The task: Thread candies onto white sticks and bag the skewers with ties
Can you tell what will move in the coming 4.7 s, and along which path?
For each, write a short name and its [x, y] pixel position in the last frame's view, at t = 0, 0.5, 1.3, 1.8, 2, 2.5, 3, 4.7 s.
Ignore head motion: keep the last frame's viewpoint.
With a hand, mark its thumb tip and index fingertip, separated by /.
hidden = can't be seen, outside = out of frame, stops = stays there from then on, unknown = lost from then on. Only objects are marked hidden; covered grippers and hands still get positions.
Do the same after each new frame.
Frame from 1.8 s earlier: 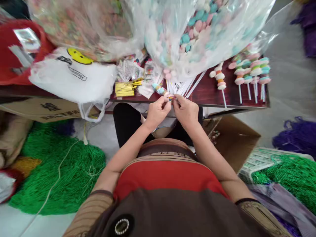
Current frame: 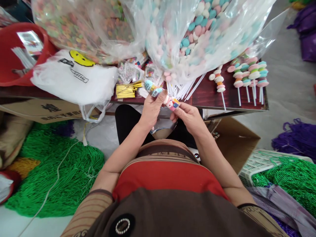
blue-topped candy skewer in clear wrapper: [161, 95] [174, 87] [167, 100] [170, 101] [166, 109] [167, 115] [169, 114] [171, 93]
left hand: [167, 87]/[164, 93] [182, 107]/[174, 102] [171, 111]/[172, 111] [163, 92]/[159, 92] [164, 89]/[162, 87] [163, 90]/[166, 90] [167, 93]/[170, 92] [174, 102]/[177, 100]
right hand: [171, 106]/[170, 112] [178, 102]/[177, 112] [174, 112]/[168, 107] [180, 106]/[173, 104] [172, 112]/[168, 107] [167, 121]/[163, 111] [171, 118]/[168, 111] [171, 105]/[173, 112]

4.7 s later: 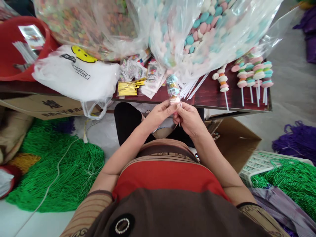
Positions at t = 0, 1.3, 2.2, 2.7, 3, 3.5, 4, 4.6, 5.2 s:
blue-topped candy skewer in clear wrapper: [174, 92] [186, 96] [111, 77] [118, 78] [117, 77] [117, 77] [115, 76] [128, 72] [124, 73]
gold twist tie: hidden hidden hidden hidden hidden hidden [143, 70] [141, 81] [136, 81]
left hand: [177, 101]/[179, 99] [176, 106]/[171, 110] [117, 81]/[122, 90] [121, 83]/[126, 86] [120, 81]/[125, 85] [120, 80]/[124, 85] [120, 80]/[124, 86] [133, 73]/[137, 88] [133, 79]/[133, 89]
right hand: [174, 103]/[175, 111] [182, 92]/[182, 94] [141, 81]/[139, 84] [144, 80]/[143, 82] [146, 80]/[146, 84] [146, 80]/[145, 83] [150, 74]/[151, 77] [141, 83]/[148, 87] [136, 83]/[144, 89]

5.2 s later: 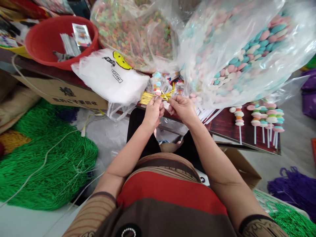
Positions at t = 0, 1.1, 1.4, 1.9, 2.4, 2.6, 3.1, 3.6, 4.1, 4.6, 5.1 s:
blue-topped candy skewer in clear wrapper: [157, 86] [152, 87] [154, 87] [170, 87] [178, 92] [184, 96] [185, 97] [182, 97] [184, 116] [186, 137] [190, 140]
gold twist tie: [165, 95] [173, 88] [170, 87] [168, 99] [174, 103] [176, 105] [180, 108] [179, 109] [186, 115] [183, 119] hidden
left hand: [163, 93]/[160, 102] [158, 91]/[157, 99] [159, 92]/[157, 99] [169, 97]/[166, 107] [174, 99]/[169, 108] [178, 104]/[171, 113] [183, 103]/[178, 116] [177, 95]/[178, 94] [186, 115]/[186, 127] [186, 111]/[186, 133] [200, 142]/[200, 137]
right hand: [165, 98]/[169, 104] [172, 92]/[171, 94] [175, 88]/[174, 90] [169, 100]/[169, 102] [173, 101]/[175, 108] [176, 104]/[179, 111] [179, 106]/[180, 112] [181, 108]/[180, 113] [189, 107]/[185, 111] [184, 117]/[183, 122] [199, 132]/[198, 136]

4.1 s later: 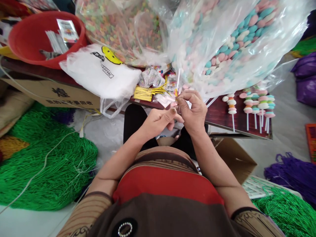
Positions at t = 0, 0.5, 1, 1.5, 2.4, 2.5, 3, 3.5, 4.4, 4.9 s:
blue-topped candy skewer in clear wrapper: [175, 107] [178, 127] [183, 130] [228, 158] hidden hidden hidden hidden hidden hidden
white, orange and pink candy skewer: [232, 106] [232, 106] [232, 106] [232, 106] [245, 105] [248, 107] [220, 119] [248, 124] [220, 115] [210, 114]
pale pink round candy: [225, 99] [225, 99] [225, 99] [225, 99] [225, 99] [225, 99] [225, 99] [227, 96] [209, 102] [204, 103]
left hand: [176, 104]/[178, 117] [175, 100]/[178, 123] [191, 131]/[193, 127] [187, 124]/[194, 121] [183, 119]/[187, 118] [186, 116]/[190, 115] [216, 108]/[220, 104] [227, 96]/[227, 96] [206, 103]/[214, 97] [197, 105]/[207, 100]
right hand: [180, 97]/[176, 101] [175, 108]/[175, 113] [191, 122]/[190, 125] [237, 156]/[235, 158] [241, 119]/[238, 120] [241, 121]/[238, 122] [217, 130]/[213, 131] [244, 135]/[233, 136] [222, 129]/[215, 128] [214, 128]/[206, 127]

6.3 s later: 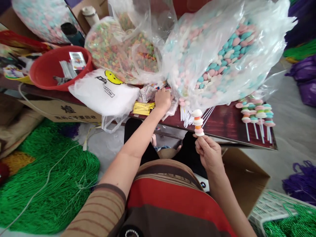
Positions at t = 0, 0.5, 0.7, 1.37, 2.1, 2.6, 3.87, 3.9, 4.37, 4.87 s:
white, orange and pink candy skewer: [198, 124] [223, 122] [212, 103] [222, 105] [213, 112] [207, 131] [200, 132] [200, 132] [202, 131] [195, 128]
clear printed candy wrapper: [167, 94] [169, 96] [178, 103] [191, 121] [181, 119] [180, 121] [185, 125] [185, 124] [188, 114] [186, 112]
left hand: [172, 95]/[170, 95] [165, 89]/[169, 90] [173, 103]/[179, 101] [187, 122]/[183, 127] [176, 114]/[174, 121] [176, 116]/[175, 123] [181, 111]/[190, 123] [178, 107]/[191, 123] [204, 123]/[198, 126] [200, 125]/[194, 118]
right hand: [198, 136]/[193, 136] [199, 130]/[196, 130] [200, 114]/[194, 117] [201, 119]/[203, 125] [208, 129]/[204, 130] [224, 143]/[216, 145] [217, 143]/[213, 142] [217, 143]/[213, 142] [212, 142]/[208, 141] [202, 142]/[200, 140]

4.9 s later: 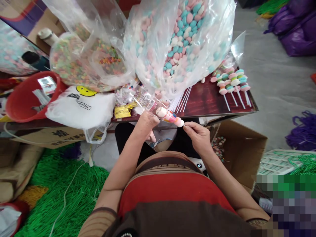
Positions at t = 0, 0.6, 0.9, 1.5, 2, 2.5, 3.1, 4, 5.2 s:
white, orange and pink candy skewer: [170, 117] [161, 115] [161, 108] [164, 107] [168, 104] [160, 108] [177, 113] [119, 103] hidden
clear printed candy wrapper: [151, 105] [145, 103] [159, 102] [162, 103] [166, 101] [159, 106] [178, 111] [118, 101] hidden
gold twist tie: hidden hidden hidden hidden hidden hidden hidden [144, 102] [138, 110]
left hand: [164, 113]/[164, 107] [165, 107]/[166, 107] [175, 118]/[175, 114] [171, 118]/[171, 119] [168, 117]/[169, 116] [172, 115]/[175, 114] [176, 126]/[173, 128] [125, 106]/[129, 115] unknown
right hand: [183, 127]/[181, 126] [175, 128]/[170, 127] [173, 126]/[170, 131] [175, 128]/[172, 115] [174, 124]/[167, 122] [167, 127]/[165, 131] [168, 113]/[170, 112] [146, 102]/[145, 103] [144, 111]/[145, 113]

